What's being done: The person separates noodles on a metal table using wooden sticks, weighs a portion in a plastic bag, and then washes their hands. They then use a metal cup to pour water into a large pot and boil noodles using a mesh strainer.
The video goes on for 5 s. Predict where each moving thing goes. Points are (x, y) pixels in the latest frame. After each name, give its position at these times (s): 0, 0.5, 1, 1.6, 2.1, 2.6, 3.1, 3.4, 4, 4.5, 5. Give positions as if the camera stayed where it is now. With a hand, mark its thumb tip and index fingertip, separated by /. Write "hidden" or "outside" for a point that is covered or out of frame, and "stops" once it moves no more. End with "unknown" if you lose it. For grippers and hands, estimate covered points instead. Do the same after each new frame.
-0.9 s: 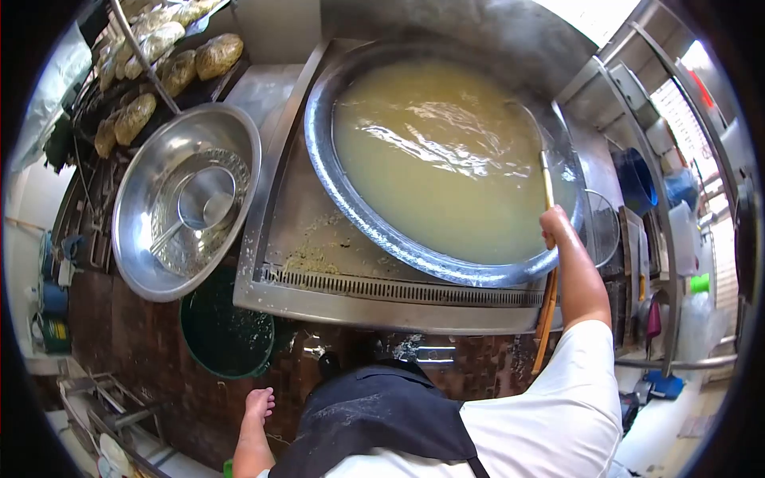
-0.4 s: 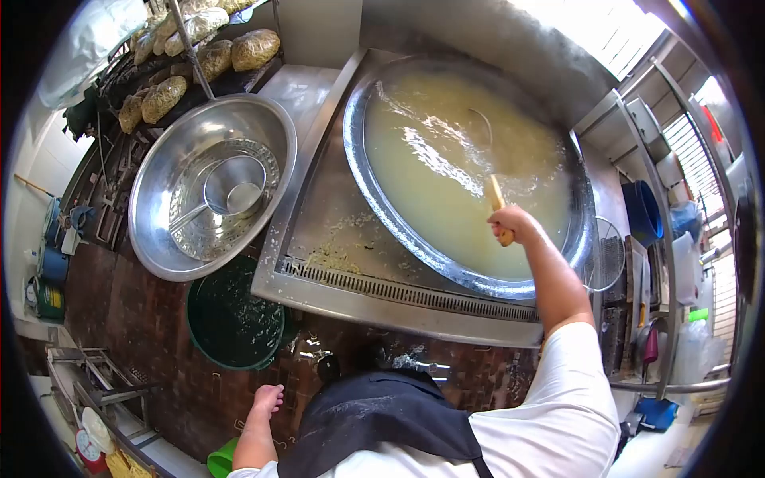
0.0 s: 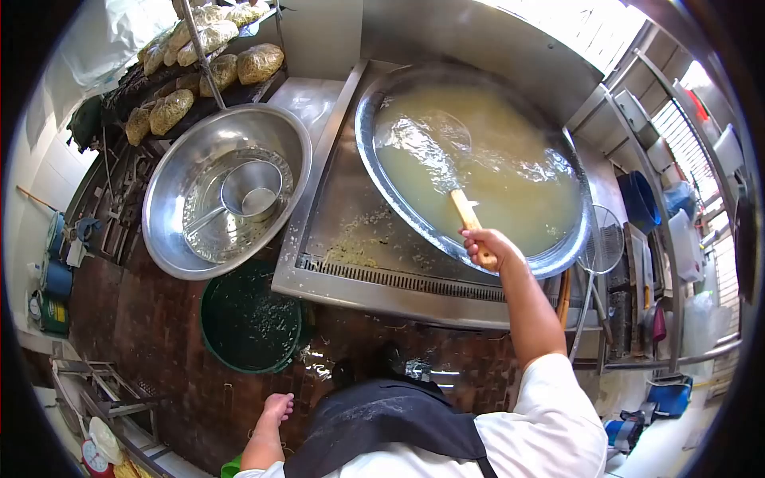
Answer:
mesh strainer with wooden handle: (453, 184) (453, 239) (444, 262) (457, 243) (592, 188) (538, 158) (481, 168) (459, 195) (451, 257) (436, 255) (514, 204)
left hand: (293, 395)/(292, 399) (289, 369)/(287, 375) (291, 365)/(287, 372) (298, 362)/(296, 364) (295, 355)/(294, 359) (301, 390)/(301, 394) (299, 387)/(298, 391) (294, 375)/(293, 379) (292, 367)/(287, 375) (285, 375)/(285, 380) (297, 356)/(296, 358)
right hand: (466, 233)/(466, 234) (471, 356)/(467, 340) (452, 397)/(460, 382) (481, 381)/(491, 367) (567, 264)/(570, 265) (542, 202)/(539, 204) (489, 220)/(492, 222) (481, 270)/(475, 266) (453, 385)/(459, 370) (469, 388)/(479, 374) (511, 332)/(513, 329)

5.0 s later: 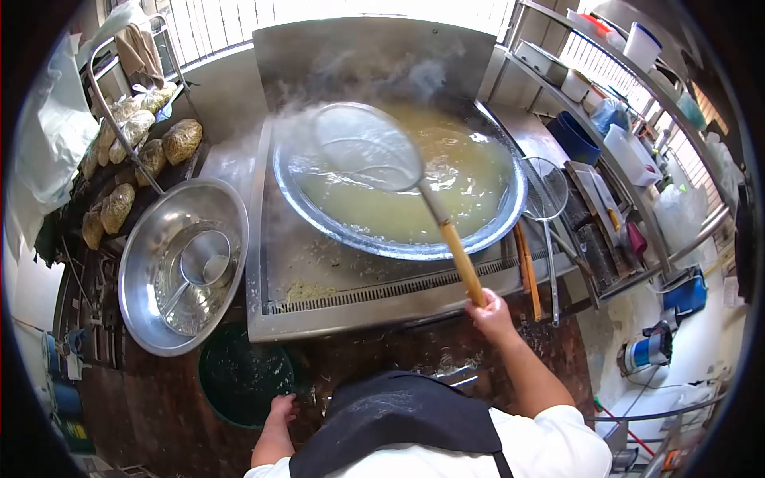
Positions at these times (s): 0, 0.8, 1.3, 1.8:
mesh strainer with wooden handle: (424, 189) (463, 187) (430, 230) (401, 256)
left hand: (295, 395)/(296, 398) (316, 428)/(320, 433) (302, 423)/(306, 429) (293, 420)/(295, 423)
right hand: (467, 303)/(470, 299) (491, 222)/(498, 223) (484, 271)/(489, 272) (467, 339)/(461, 336)

